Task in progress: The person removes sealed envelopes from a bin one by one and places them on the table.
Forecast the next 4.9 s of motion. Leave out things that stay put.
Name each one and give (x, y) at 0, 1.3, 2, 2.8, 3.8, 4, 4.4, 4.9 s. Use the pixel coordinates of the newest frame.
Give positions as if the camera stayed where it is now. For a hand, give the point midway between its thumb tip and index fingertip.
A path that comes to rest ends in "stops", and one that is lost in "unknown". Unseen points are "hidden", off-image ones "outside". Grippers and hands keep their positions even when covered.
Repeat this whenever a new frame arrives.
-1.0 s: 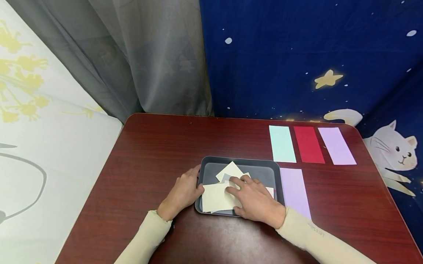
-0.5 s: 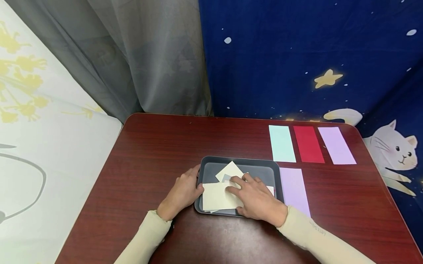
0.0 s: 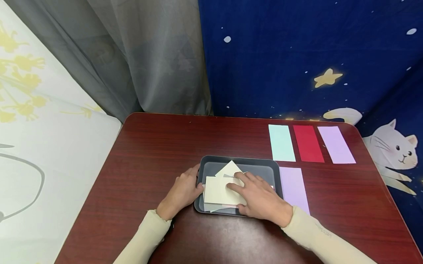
cream envelope: (231, 191) (270, 178) (303, 180) (324, 190) stops
right hand: (229, 197) (271, 185) (301, 188) (315, 190) (298, 182) (282, 181) (255, 190) (242, 201)

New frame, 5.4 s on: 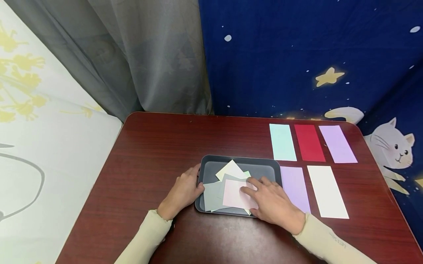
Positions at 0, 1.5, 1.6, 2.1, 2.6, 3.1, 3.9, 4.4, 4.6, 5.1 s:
pale pinkish-white envelope: (247, 196) (258, 186) (260, 185) (276, 178) (300, 178) (327, 180) (358, 191) stops
right hand: (243, 200) (252, 191) (255, 190) (272, 184) (297, 185) (320, 185) (352, 187) (350, 189) stops

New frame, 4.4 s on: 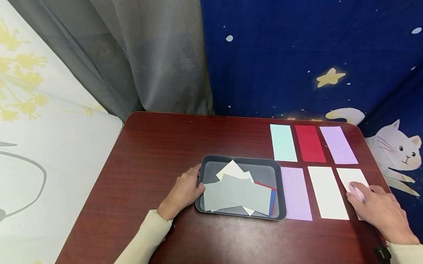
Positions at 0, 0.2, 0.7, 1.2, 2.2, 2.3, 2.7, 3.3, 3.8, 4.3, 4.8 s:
gray envelope: (245, 194) (245, 194) (245, 194) (245, 194) (246, 196) (246, 196) (246, 195) (246, 192) (240, 176) (220, 146) (198, 135)
left hand: (198, 175) (198, 175) (198, 175) (198, 174) (235, 195) (235, 195) (235, 192) (236, 192) (229, 180) (211, 154) (194, 140)
right hand: (350, 190) (349, 191) (349, 191) (319, 184) (266, 185) (266, 185) (265, 183) (267, 179) stops

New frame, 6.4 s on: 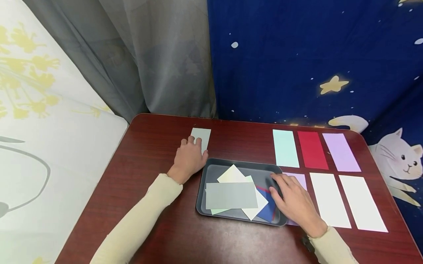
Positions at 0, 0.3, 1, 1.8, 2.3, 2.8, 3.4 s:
gray envelope: (231, 196) (231, 196) (232, 196) (234, 196) (235, 193) (235, 188) (228, 171)
left hand: (197, 146) (210, 156) (232, 198) (232, 199) (233, 196) (232, 191) (224, 174)

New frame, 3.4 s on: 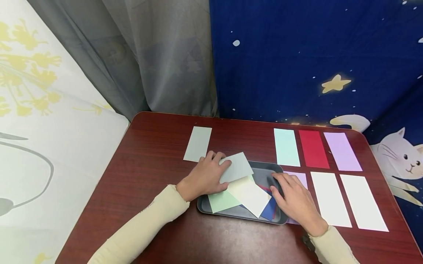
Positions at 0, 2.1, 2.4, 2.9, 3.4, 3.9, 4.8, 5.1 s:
gray envelope: (229, 170) (173, 139) stops
left hand: (224, 173) (171, 136) (172, 136) (185, 130) (229, 162) (242, 195) stops

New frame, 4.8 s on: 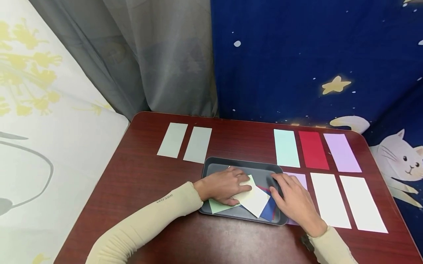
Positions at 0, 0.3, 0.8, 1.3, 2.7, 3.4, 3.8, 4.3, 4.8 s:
cream envelope: (245, 192) (246, 193) (248, 187) (249, 188) (242, 183) (240, 181) (236, 179) (226, 163) (207, 146)
left hand: (242, 196) (242, 195) (243, 189) (246, 187) (243, 183) (241, 181) (238, 180) (227, 168) (206, 148)

